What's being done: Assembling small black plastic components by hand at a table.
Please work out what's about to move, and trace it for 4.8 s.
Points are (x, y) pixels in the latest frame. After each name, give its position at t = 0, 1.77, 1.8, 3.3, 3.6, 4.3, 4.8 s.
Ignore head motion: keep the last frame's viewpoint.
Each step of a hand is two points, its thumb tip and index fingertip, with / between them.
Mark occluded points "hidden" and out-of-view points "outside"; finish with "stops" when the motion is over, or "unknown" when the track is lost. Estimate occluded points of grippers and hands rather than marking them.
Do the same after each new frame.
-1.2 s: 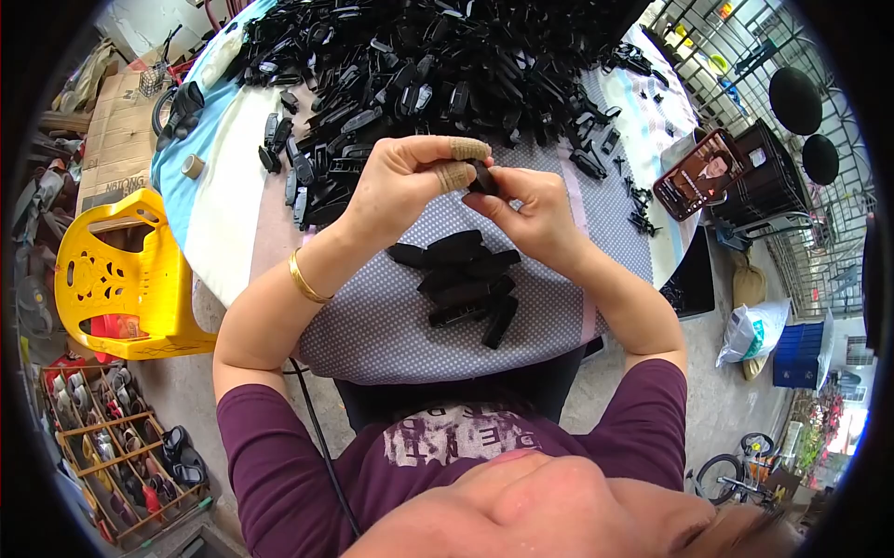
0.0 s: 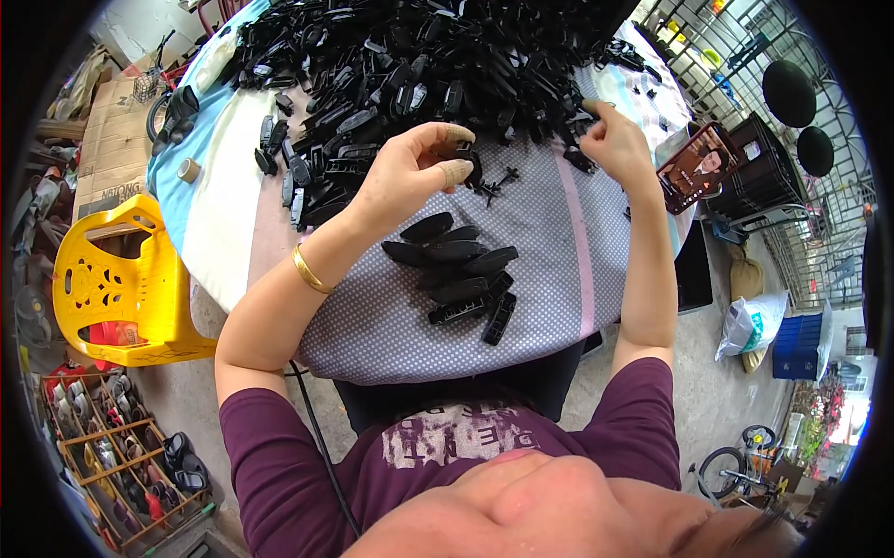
black plastic clip: (468, 165) (446, 162) (445, 172) (463, 167) (444, 164) (459, 144) (467, 150)
left hand: (469, 168)/(471, 140) (457, 183)/(459, 145) (461, 191)/(462, 156) (437, 130)/(470, 167) (435, 144)/(451, 139) (443, 145)/(447, 115) (454, 165)/(455, 142)
right hand: (585, 140)/(585, 117) (492, 206)/(486, 191) (498, 205)/(494, 194) (484, 181)/(469, 153) (472, 165)/(462, 145) (482, 143)/(471, 137) (483, 148)/(468, 146)

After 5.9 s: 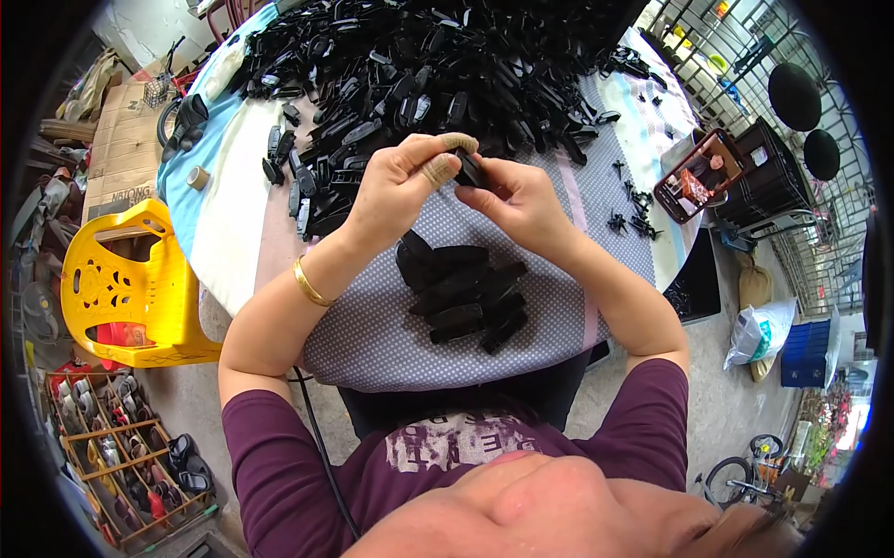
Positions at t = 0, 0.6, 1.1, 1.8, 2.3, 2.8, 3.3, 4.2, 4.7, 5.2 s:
black plastic clip: (467, 169) (477, 242) (487, 247) (487, 247) (487, 247) (487, 247) (487, 247) (487, 247) hidden hidden
black plastic clip: hidden (568, 143) (505, 138) (483, 150) (483, 161) (463, 167) (456, 234) stops
black plastic clip: hidden (516, 171) (516, 171) hidden hidden (515, 169) (458, 167) (448, 177) (456, 172) (462, 186)
left hand: (454, 162)/(466, 146) (482, 262)/(487, 232) (477, 162)/(493, 140) (470, 159)/(476, 130) (470, 158)/(481, 138) (487, 185)/(485, 124) (460, 198)/(456, 178) (450, 185)/(454, 153) (446, 182)/(447, 151) (448, 189)/(460, 162)
right hand: (459, 196)/(460, 172) (565, 150)/(576, 135) (518, 141)/(513, 120) (496, 155)/(484, 149) (474, 185)/(477, 162) (516, 177)/(524, 143) (467, 182)/(460, 153) (479, 187)/(486, 174) (463, 193)/(466, 166) (452, 211)/(461, 192)

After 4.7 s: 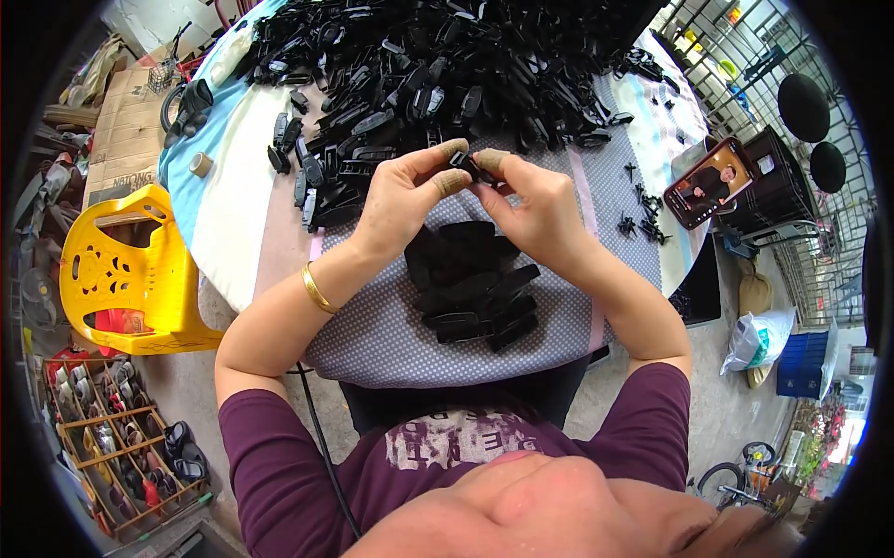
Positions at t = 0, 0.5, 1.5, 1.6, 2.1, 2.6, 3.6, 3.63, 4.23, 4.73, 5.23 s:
black plastic clip: (469, 167) (475, 182) (473, 246) stops
black plastic clip: hidden hidden (460, 153) (457, 148) (457, 154) (471, 159) (464, 175) (463, 175) (474, 163) (454, 166) (477, 227)
black plastic clip: hidden hidden hidden hidden hidden hidden hidden hidden hidden (570, 141) (565, 162)
left hand: (458, 177)/(460, 145) (461, 185)/(474, 158) (456, 159)/(468, 157) (453, 159)/(459, 154) (449, 159)/(457, 140) (462, 174)/(471, 148) (461, 182)/(471, 161) (460, 178)/(471, 157) (463, 176)/(474, 134) (435, 143)/(441, 152) (521, 183)/(509, 163)
right hand: (476, 189)/(480, 162) (463, 207)/(473, 188) (483, 170)/(482, 155) (503, 138)/(508, 125) (523, 128)/(532, 121) (481, 179)/(481, 144) (459, 205)/(459, 185) (460, 202)/(460, 183) (482, 182)/(478, 152) (581, 155)/(579, 137) (558, 175)/(558, 145)

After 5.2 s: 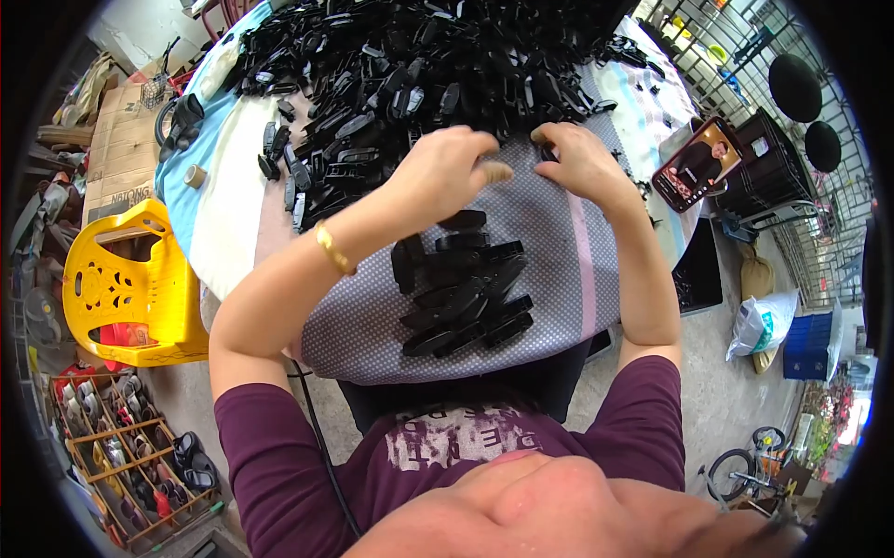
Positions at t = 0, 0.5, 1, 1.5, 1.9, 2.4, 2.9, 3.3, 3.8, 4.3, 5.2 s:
black plastic clip: (546, 152) (509, 128) (492, 148) (461, 150) (462, 156) (463, 170) (442, 154) (408, 172) (435, 203) (451, 223) (443, 236)
left hand: (501, 175)/(489, 156) (472, 139)/(471, 125) (458, 175)/(465, 146) (449, 160)/(452, 133) (450, 163)/(451, 133) (446, 170)/(458, 145) (459, 168)/(465, 132) (460, 175)/(459, 160) (429, 156)/(434, 160) (483, 224)/(477, 204) (443, 156)/(438, 125)
right hand: (541, 166)/(538, 136) (510, 139)/(498, 107) (494, 148)/(479, 112) (483, 148)/(468, 153) (472, 159)/(461, 149) (452, 195)/(458, 182) (451, 179)/(442, 167) (436, 219)/(443, 105) (385, 202)/(381, 114) (546, 127)/(563, 130) (457, 173)/(455, 149)

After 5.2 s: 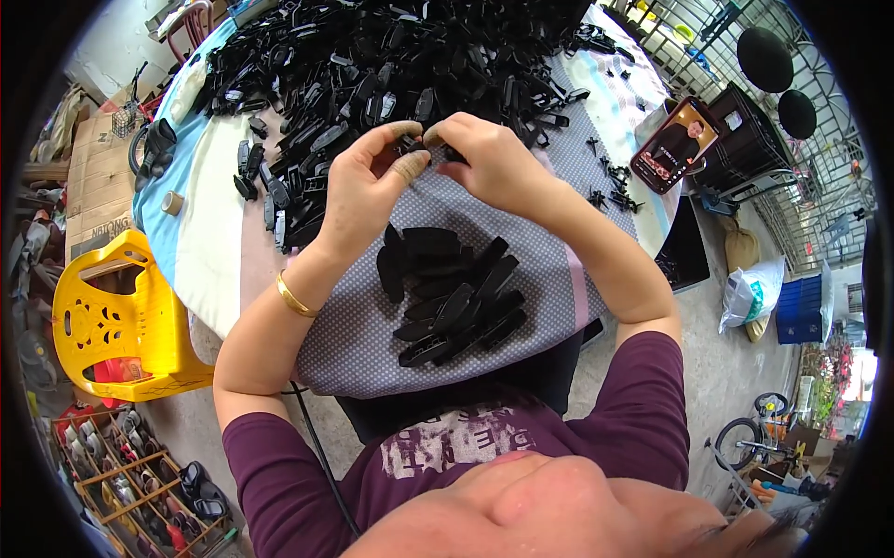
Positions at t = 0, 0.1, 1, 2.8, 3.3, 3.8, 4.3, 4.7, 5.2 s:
black plastic clip: hidden hidden (437, 174) (434, 158) (454, 203) (465, 223) stops
black plastic clip: hidden hidden hidden hidden hidden (465, 158) (438, 141) (430, 144) (435, 157)
left hand: (421, 160)/(414, 128) (415, 153)/(406, 133) (416, 166)/(418, 147) (419, 155)/(435, 134) (460, 218)/(470, 155) (401, 168)/(391, 139) (391, 125)/(416, 137) (416, 152)/(418, 120) (419, 161)/(424, 123)
right hand: (436, 175)/(432, 152) (446, 177)/(436, 147) (467, 178)/(466, 162) (427, 189)/(434, 166) (487, 134)/(487, 124) (465, 166)/(459, 141) (444, 159)/(444, 124) (438, 164)/(440, 134) (429, 185)/(423, 167)

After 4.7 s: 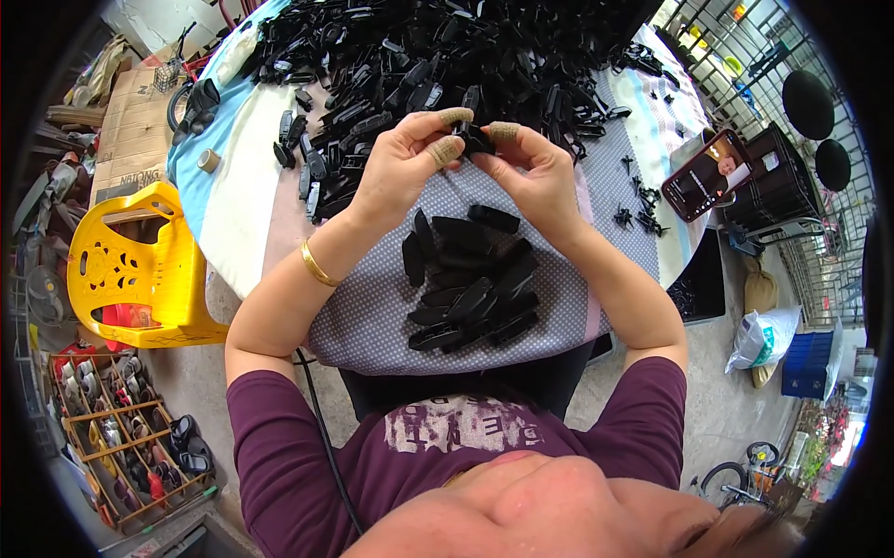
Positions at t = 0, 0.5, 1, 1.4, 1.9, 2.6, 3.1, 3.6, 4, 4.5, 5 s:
black plastic clip: (472, 139) (476, 153) (465, 167) (479, 186) (471, 216) (471, 216) (471, 216) (471, 216) (471, 216) (471, 216) hidden
black plastic clip: hidden hidden hidden hidden (462, 152) (467, 156) (485, 167) (478, 152) (476, 151) (476, 162) (510, 264)
black plastic clip cover: hidden hidden hidden hidden hidden (498, 140) (513, 155) (501, 166) (486, 160) (482, 166) hidden
left hand: (458, 145)/(464, 115) (460, 154)/(470, 118) (485, 180)/(481, 116) (492, 212)/(498, 136) (457, 153)/(464, 130) (471, 165)/(476, 130) (478, 186)/(483, 154) (469, 168)/(472, 138) (470, 165)/(474, 136) (460, 157)/(475, 137) (512, 286)/(541, 240)
right hand: (478, 160)/(483, 132) (466, 179)/(462, 160) (511, 157)/(516, 130) (553, 139)/(559, 120) (493, 168)/(485, 147) (509, 153)/(487, 138) (515, 169)/(502, 104) (498, 144)/(480, 144) (489, 152)/(485, 141) (464, 186)/(475, 168) (575, 150)/(573, 133)

